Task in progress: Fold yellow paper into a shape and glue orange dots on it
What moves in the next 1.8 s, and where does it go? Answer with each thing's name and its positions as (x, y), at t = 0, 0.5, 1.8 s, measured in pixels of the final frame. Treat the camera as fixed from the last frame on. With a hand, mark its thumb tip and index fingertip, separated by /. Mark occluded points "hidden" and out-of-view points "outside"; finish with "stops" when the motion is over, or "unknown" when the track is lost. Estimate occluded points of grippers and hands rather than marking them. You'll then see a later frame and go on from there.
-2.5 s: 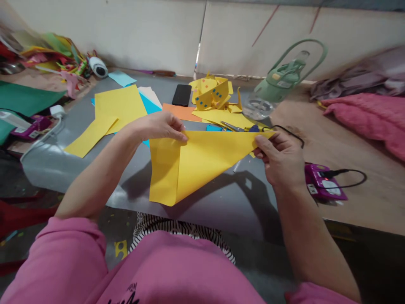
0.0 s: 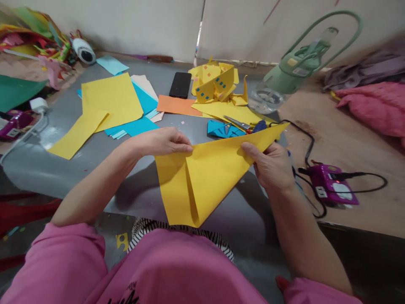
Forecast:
yellow paper sheet with a diagonal fold: (206, 176) (200, 184) (204, 118)
left hand: (192, 151)/(185, 158) (217, 146)/(205, 156) (198, 82)/(186, 97)
right hand: (238, 144)/(242, 142) (230, 145)/(224, 145) (225, 150)/(215, 154)

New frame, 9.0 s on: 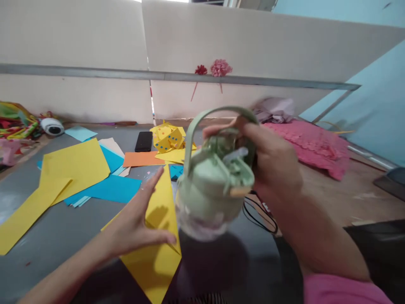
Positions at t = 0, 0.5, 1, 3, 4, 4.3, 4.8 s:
yellow paper sheet with a diagonal fold: (155, 236) (155, 236) (155, 236) (139, 139) (147, 228) (146, 189) (154, 191)
green-lidded water bottle: (212, 186) (208, 147) (206, 132) stops
left hand: (174, 236)/(161, 170) (146, 185)/(143, 183) (144, 193)/(140, 188) (126, 173)/(131, 167) (120, 228)/(126, 228) (127, 209)/(121, 200) (123, 209)/(120, 194)

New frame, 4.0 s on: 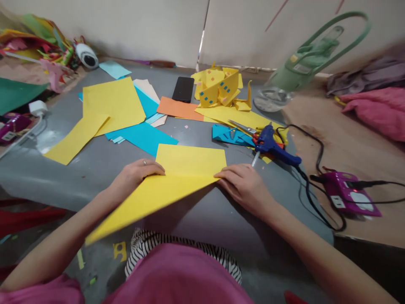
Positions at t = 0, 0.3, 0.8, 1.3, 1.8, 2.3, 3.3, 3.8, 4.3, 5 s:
yellow paper sheet with a diagonal fold: (174, 182) (178, 148) (185, 151) (185, 149) (183, 149) (184, 150) (178, 150) (174, 147) stops
left hand: (159, 175)/(163, 176) (165, 160)/(158, 150) (161, 159)/(159, 143) (158, 161)/(160, 149) (158, 164)/(159, 151) (157, 160)/(164, 152) (192, 192)/(192, 172) (189, 194)/(192, 171) (189, 195)/(192, 173) (195, 201)/(199, 178)
right hand: (218, 176)/(217, 177) (214, 165)/(217, 165) (213, 166)/(216, 161) (213, 167)/(215, 161) (212, 167)/(214, 162) (212, 167)/(213, 164) (213, 172)/(204, 172) (218, 169)/(216, 167) (216, 172)/(217, 169) (227, 168)/(225, 167)

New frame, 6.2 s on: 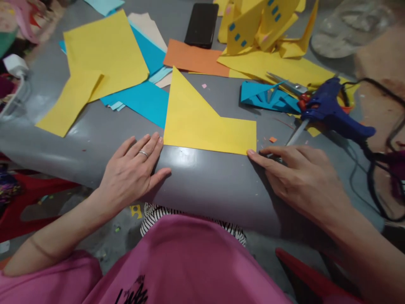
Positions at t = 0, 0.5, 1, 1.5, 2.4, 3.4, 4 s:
yellow paper sheet with a diagonal fold: (199, 123) (200, 118) (193, 106) hidden (221, 125) (187, 129) (191, 133)
blue hot glue gun: (330, 110) (330, 110) (330, 110) (330, 110) (330, 110) (331, 110) (367, 113)
left hand: (169, 168)/(166, 139) (214, 162)/(215, 137) (208, 128)/(203, 136) unknown
right hand: (268, 164)/(246, 156) (235, 154)/(229, 140) (235, 139)/(235, 137) unknown

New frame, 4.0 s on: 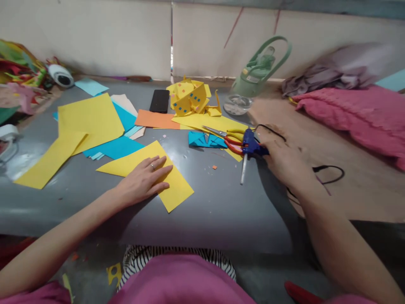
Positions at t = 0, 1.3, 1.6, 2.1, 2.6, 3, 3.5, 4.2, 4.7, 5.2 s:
yellow paper sheet with a diagonal fold: (152, 167) (152, 167) (152, 167) (152, 167) (152, 167) (151, 173) (139, 174) (154, 175) (157, 172) (157, 172)
scissors with red and yellow handles: (227, 136) hidden (248, 118) (241, 195) (239, 243) (228, 242) (220, 237) (220, 234) (215, 189) (207, 173)
left hand: (167, 184)/(169, 169) (165, 185)/(170, 164) (165, 185)/(169, 165) (171, 219)/(180, 187) (169, 219)/(181, 195) (165, 206)/(183, 188) (124, 189)/(131, 159) (156, 194)/(184, 180) (175, 239)/(178, 194) (194, 123)/(200, 130)

